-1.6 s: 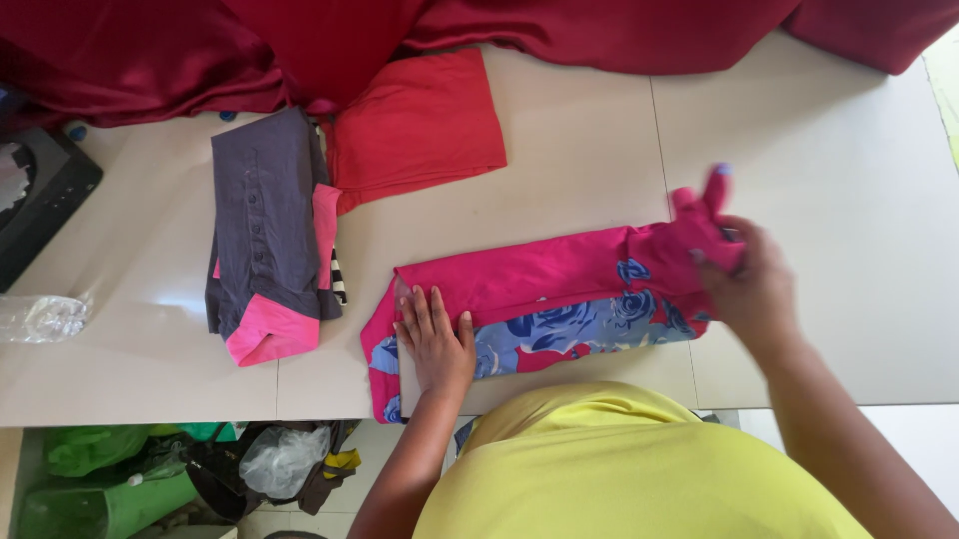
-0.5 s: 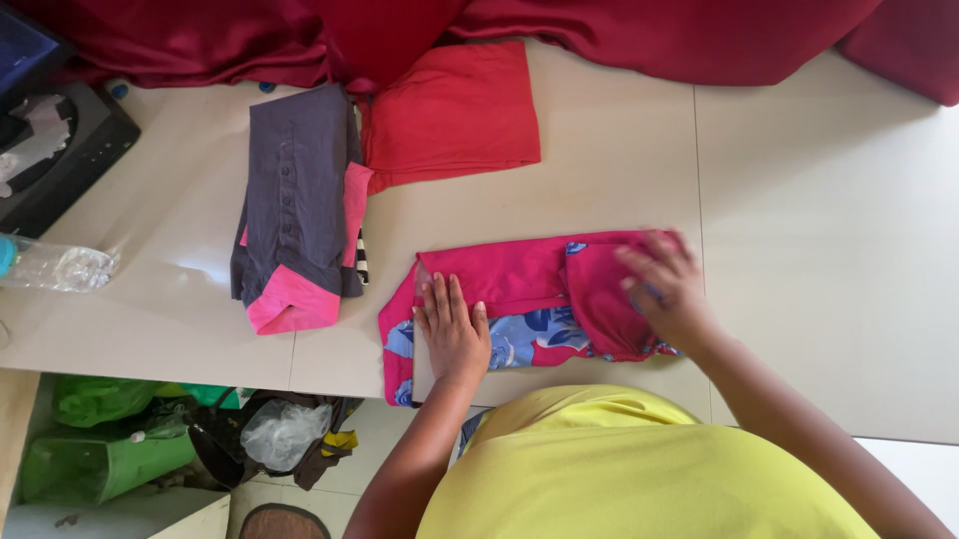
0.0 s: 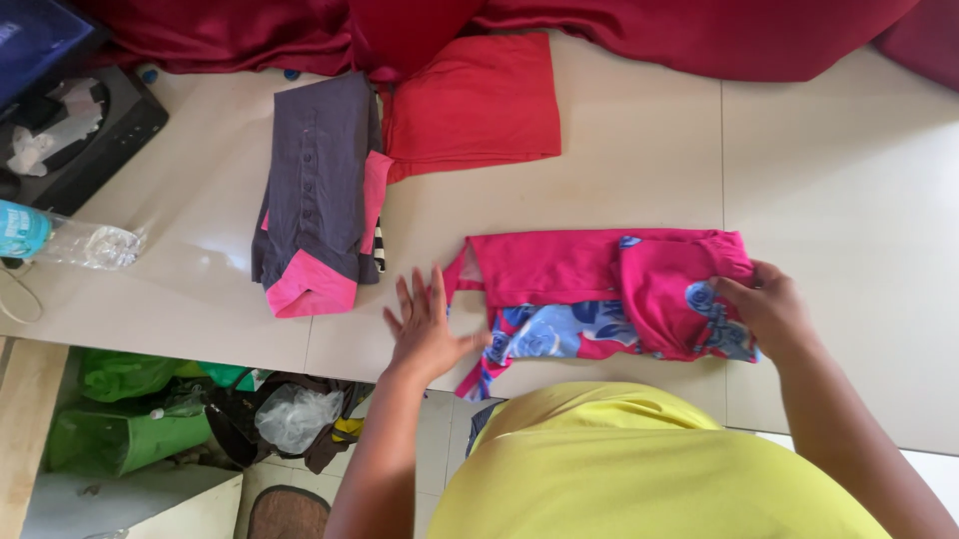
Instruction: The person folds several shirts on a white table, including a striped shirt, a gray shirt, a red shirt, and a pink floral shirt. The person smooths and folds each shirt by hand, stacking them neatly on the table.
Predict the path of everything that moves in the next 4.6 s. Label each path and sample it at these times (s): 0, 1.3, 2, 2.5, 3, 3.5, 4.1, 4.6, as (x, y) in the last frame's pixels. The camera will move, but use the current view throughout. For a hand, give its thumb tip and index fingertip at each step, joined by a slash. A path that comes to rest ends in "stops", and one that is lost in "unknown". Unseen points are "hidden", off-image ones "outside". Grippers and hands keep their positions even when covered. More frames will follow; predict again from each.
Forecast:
pink floral shirt: (599, 295) (605, 278) (618, 274) (617, 272) (632, 275) (577, 273) (588, 265) (556, 279)
left hand: (490, 326)/(433, 260) (394, 303)/(389, 283) (592, 290)/(600, 256) (614, 267)/(587, 213) (614, 295)/(607, 255) (492, 243)/(543, 252) (595, 259)/(577, 236) (514, 280)/(497, 273)
right hand: (712, 281)/(723, 269) (720, 271)/(740, 263) (714, 259)/(729, 243) (708, 259)/(722, 243) (725, 250)/(737, 245) (614, 264)/(621, 215) (682, 256)/(681, 234) (624, 276)/(610, 255)

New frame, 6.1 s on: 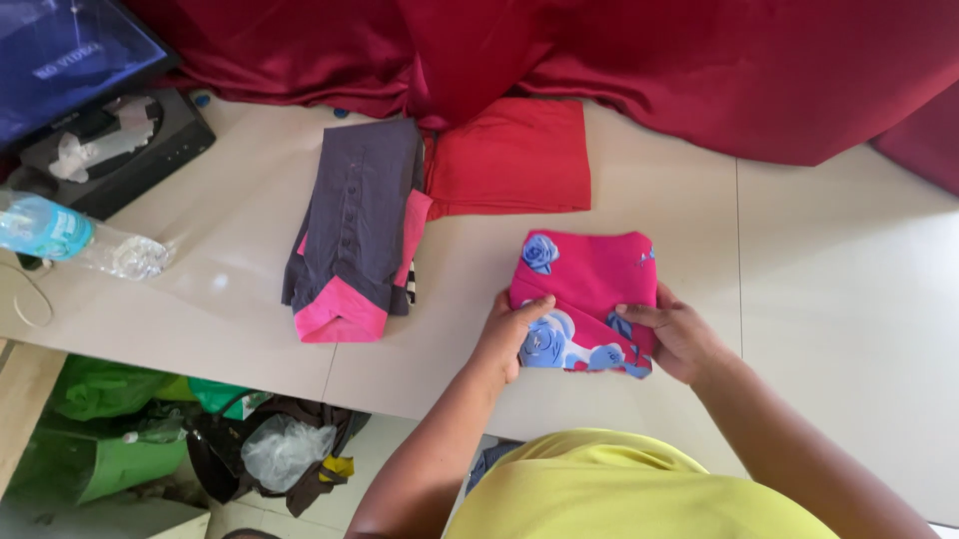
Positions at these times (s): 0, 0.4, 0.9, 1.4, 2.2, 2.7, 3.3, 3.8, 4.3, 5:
pink floral shirt: (584, 299) (546, 136) (534, 142) (567, 175) (581, 172) (573, 155) (575, 147) stops
folded red shirt: (508, 159) (548, 154) (588, 149) (555, 176) (565, 175) (565, 167) stops
left hand: (550, 296)/(540, 287) (505, 136)/(471, 126) (496, 134)/(468, 126) (533, 169)/(506, 143) (587, 177)/(575, 141) (584, 158)/(569, 122) (675, 300)/(683, 255) (736, 438)/(761, 426) outside outside
right hand: (622, 304)/(620, 279) (597, 143)/(612, 103) (583, 194)/(592, 173) (613, 220)/(614, 228) (592, 248)/(604, 208) (620, 254)/(635, 220) (722, 341)/(732, 319) (763, 510)/(775, 491) outside outside

